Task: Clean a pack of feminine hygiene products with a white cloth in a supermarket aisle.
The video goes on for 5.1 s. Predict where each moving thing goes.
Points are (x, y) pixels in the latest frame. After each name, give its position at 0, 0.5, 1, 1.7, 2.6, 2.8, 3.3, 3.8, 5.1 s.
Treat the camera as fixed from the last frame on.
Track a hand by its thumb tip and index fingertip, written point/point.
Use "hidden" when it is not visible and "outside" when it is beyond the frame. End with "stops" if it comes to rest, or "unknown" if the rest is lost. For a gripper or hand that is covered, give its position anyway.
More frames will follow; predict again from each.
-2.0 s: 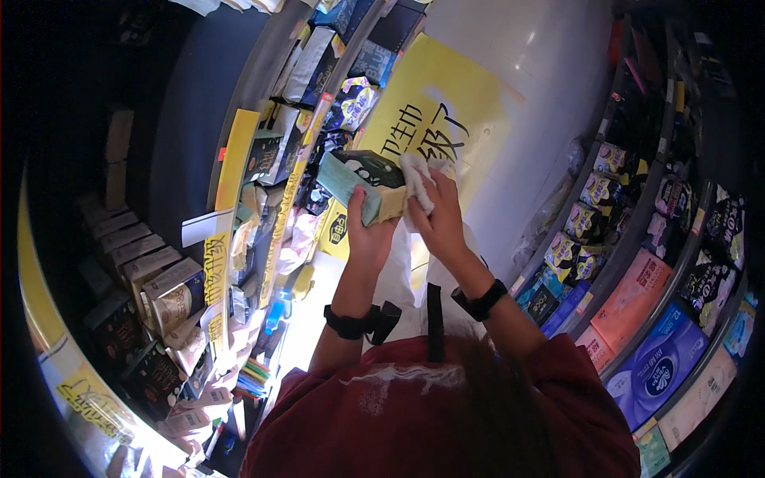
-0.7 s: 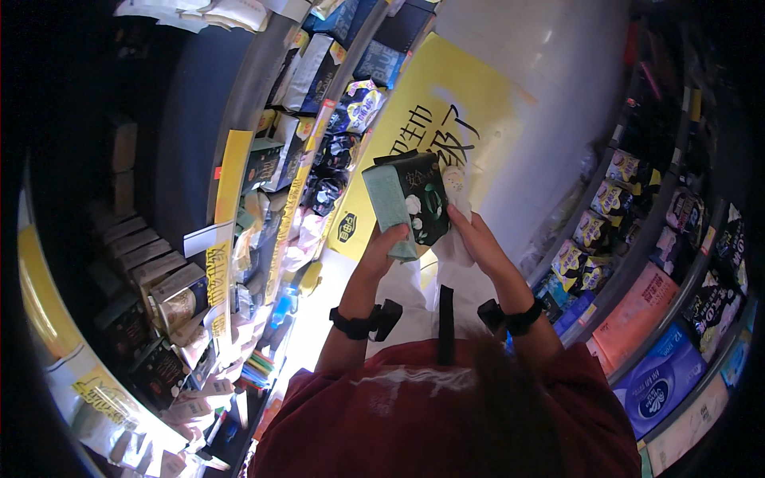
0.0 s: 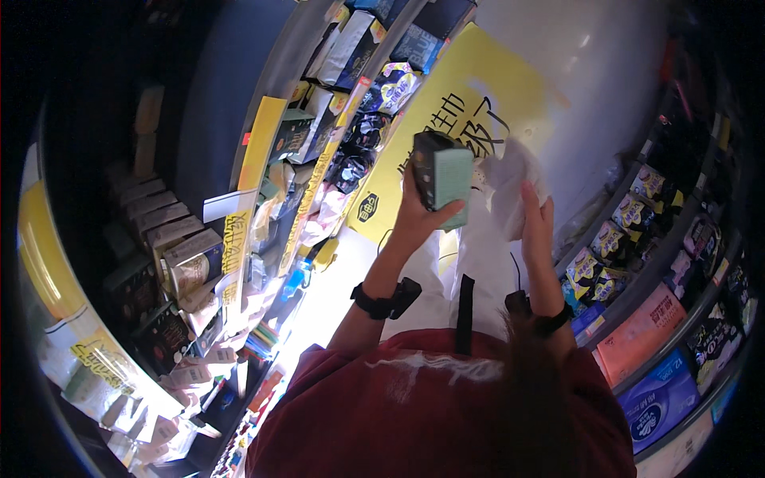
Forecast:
white cloth: (512, 185) (460, 200) (494, 213) (518, 236) (524, 244) (520, 233) (569, 254) (582, 254) (519, 193)
black and mint-green sanitary pad pack: (443, 177) (433, 184) (345, 226) (258, 261) hidden hidden hidden hidden hidden
black and mint-green sanitary pad pack: (148, 110) (148, 110) (148, 110) (148, 110) (148, 110) (148, 110) (148, 110) (177, 45) (197, 76)
left hand: (459, 204)/(418, 157) (451, 213)/(397, 169) (364, 244)/(318, 214) (270, 261)/(249, 277) (285, 237)/(268, 251) (326, 238)/(310, 225) (262, 145)/(246, 113) (185, 20)/(174, 25) (186, 56)/(181, 71)
right hand: (522, 182)/(516, 170) (464, 229)/(459, 197) (492, 235)/(495, 215) (513, 250)/(521, 231) (519, 255)/(529, 239) (519, 247)/(528, 230) (567, 248)/(577, 238) (577, 256)/(586, 249) (517, 206)/(527, 182)

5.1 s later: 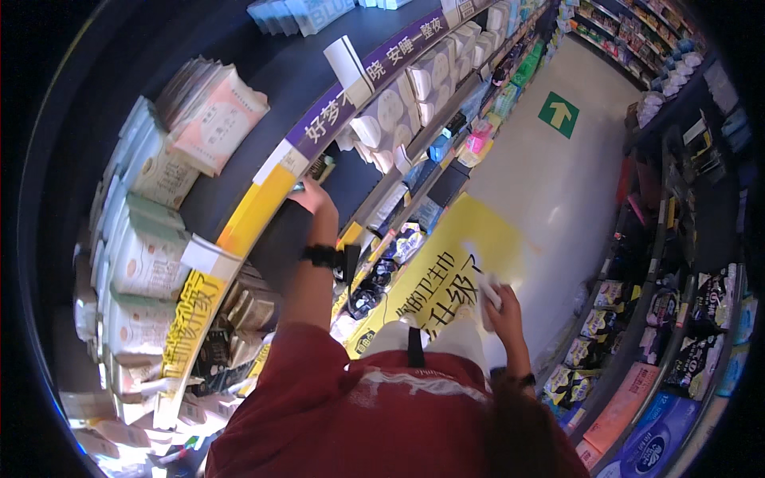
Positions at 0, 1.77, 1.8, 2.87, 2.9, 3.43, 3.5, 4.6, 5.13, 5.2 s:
white cloth: (489, 295) (454, 304) (455, 305) (381, 279) (382, 282) (429, 290) (418, 298) (408, 323) (389, 306) (398, 307)
black and mint-green sanitary pad pack: (299, 186) (389, 283) (390, 284) (359, 282) (359, 284) (400, 292) (402, 298) (361, 272) (371, 280) (370, 281)
left hand: (305, 170)/(291, 177) (410, 323)/(411, 279) (413, 325)/(413, 280) (370, 311)/(392, 271) (369, 307)/(391, 270) (425, 329)/(389, 263) (428, 335)/(394, 266) (389, 291)/(386, 267) (384, 289)/(404, 278) (384, 287)/(404, 277)
right hand: (488, 302)/(494, 289) (443, 290)/(447, 273) (444, 289)/(448, 273) (376, 308)/(379, 277) (378, 311)/(378, 282) (424, 315)/(428, 289) (424, 319)/(422, 295) (412, 328)/(417, 309) (391, 333)/(387, 306) (395, 332)/(391, 306)

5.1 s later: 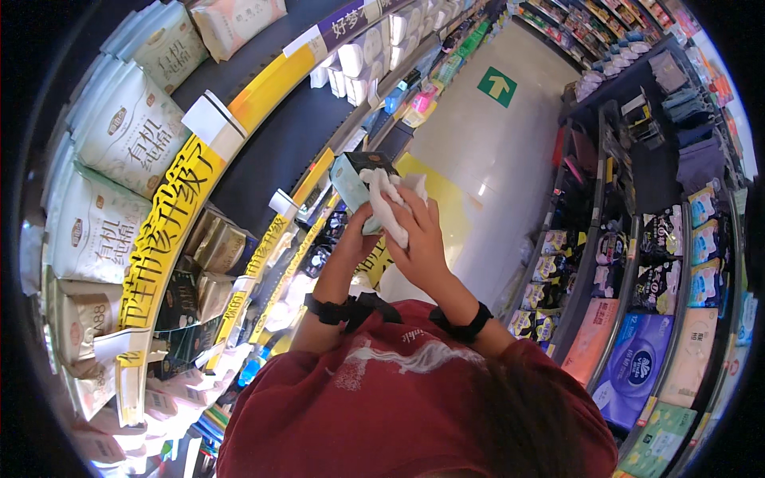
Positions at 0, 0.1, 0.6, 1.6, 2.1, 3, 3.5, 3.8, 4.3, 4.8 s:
white cloth: (387, 203) (395, 205) (417, 213) (398, 214) (373, 226) (413, 212) (401, 185) (402, 219) (393, 200) (422, 196)
black and mint-green sanitary pad pack: (361, 185) (361, 186) (351, 188) (337, 191) (359, 189) (366, 185) (381, 192) (372, 191) (381, 193) (379, 196)
left hand: (370, 199)/(385, 194) (371, 197)/(385, 192) (349, 187)/(372, 186) (332, 182)/(358, 182) (352, 181)/(382, 187) (386, 201)/(384, 187) (414, 226)/(369, 177) (398, 226)/(358, 184) (402, 233)/(370, 184) (400, 230)/(371, 190)
right hand: (390, 235)/(387, 200) (391, 237)/(391, 202) (413, 237)/(415, 211) (399, 236)/(396, 211) (386, 245)/(364, 220) (405, 230)/(417, 196) (406, 218)/(395, 182) (407, 241)/(397, 215) (403, 229)/(386, 191) (410, 204)/(423, 169)

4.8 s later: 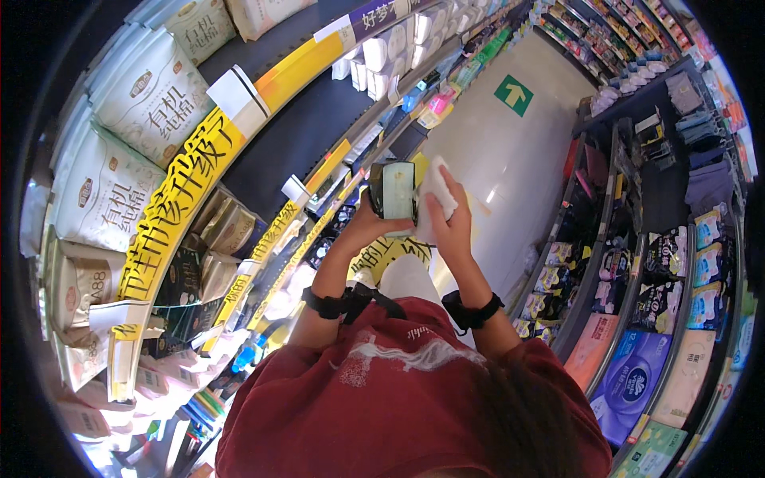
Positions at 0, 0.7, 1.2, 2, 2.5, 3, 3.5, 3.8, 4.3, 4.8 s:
white cloth: (436, 195) (446, 164) (410, 204) (439, 187) (485, 169) (439, 193) (496, 181) (444, 203) (491, 182) (411, 252)
black and mint-green sanitary pad pack: (393, 192) (404, 196) (398, 182) (404, 188) (418, 200) (434, 231) (450, 229) (445, 238) (435, 209) (383, 172)
left hand: (412, 227)/(385, 186) (400, 234)/(382, 174) (380, 206)/(375, 165) (395, 210)/(391, 167) (388, 209)/(410, 185) (409, 226)/(422, 197) (427, 225)/(436, 195) (421, 236)/(425, 190) (432, 235)/(409, 175) (416, 211)/(396, 181)
right hand: (424, 202)/(440, 169) (440, 179)/(449, 152) (399, 236)/(391, 211) (426, 206)/(440, 172) (479, 172)/(481, 159) (448, 201)/(442, 187) (507, 174)/(485, 165) (455, 197)/(447, 193) (526, 168)/(490, 167) (418, 228)/(410, 217)

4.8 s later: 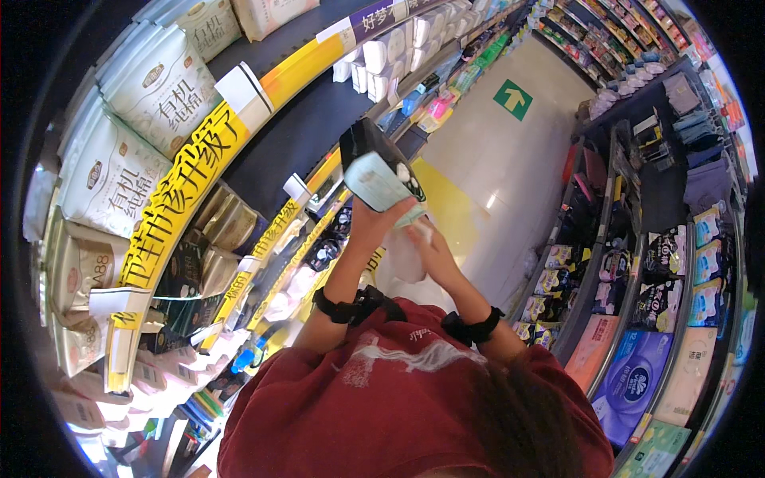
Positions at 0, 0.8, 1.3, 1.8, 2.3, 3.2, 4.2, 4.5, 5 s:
white cloth: (409, 249) (397, 197) (391, 214) (413, 207) (441, 202) (413, 219) (410, 217) (432, 232) (448, 259)
black and mint-green sanitary pad pack: (380, 170) (352, 174) (368, 175) (366, 180) (371, 178) (407, 196) (401, 214) (404, 213) (439, 219)
left hand: (413, 207)/(393, 179) (356, 173)/(384, 173) (361, 174)/(396, 177) (363, 174)/(393, 176) (401, 197)/(366, 180) (389, 216)/(386, 179) (389, 230)/(397, 197) (389, 227)/(397, 191) (440, 259)/(417, 200)
right hand: (415, 225)/(408, 215) (390, 231)/(393, 198) (395, 234)/(381, 215) (409, 230)/(400, 204) (439, 224)/(440, 195) (416, 251)/(402, 234) (407, 250)/(392, 238) (435, 252)/(420, 238) (450, 243)/(448, 223)

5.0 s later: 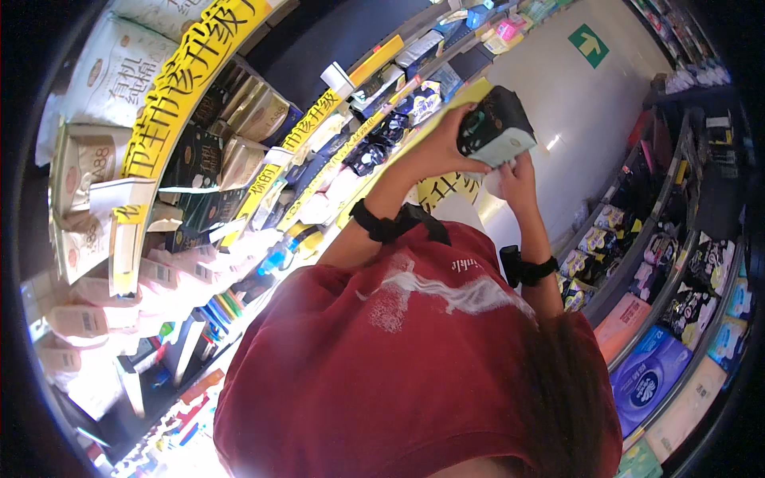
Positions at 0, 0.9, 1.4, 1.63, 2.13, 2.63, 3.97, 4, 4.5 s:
white cloth: (498, 178) (446, 204) (485, 223) (497, 229) (503, 259) (500, 243) (535, 232) (537, 237) (512, 263)
black and mint-green sanitary pad pack: (495, 128) (434, 179) (299, 240) (262, 232) hidden hidden hidden hidden hidden
left hand: (490, 173)/(472, 103) (448, 212)/(406, 171) (296, 245)/(290, 248) (260, 239)/(260, 249) (254, 217)/(257, 228) (260, 221)/(260, 238) (308, 6)/(288, 13) (302, 3)/(283, 11) (299, 10)/(280, 11)
right hand: (503, 161)/(504, 139) (449, 215)/(450, 196) (482, 219)/(480, 200) (497, 226)/(498, 210) (501, 257)/(506, 245) (499, 243)/(505, 227) (537, 239)/(541, 229) (536, 240)/(540, 229) (515, 259)/(521, 248)

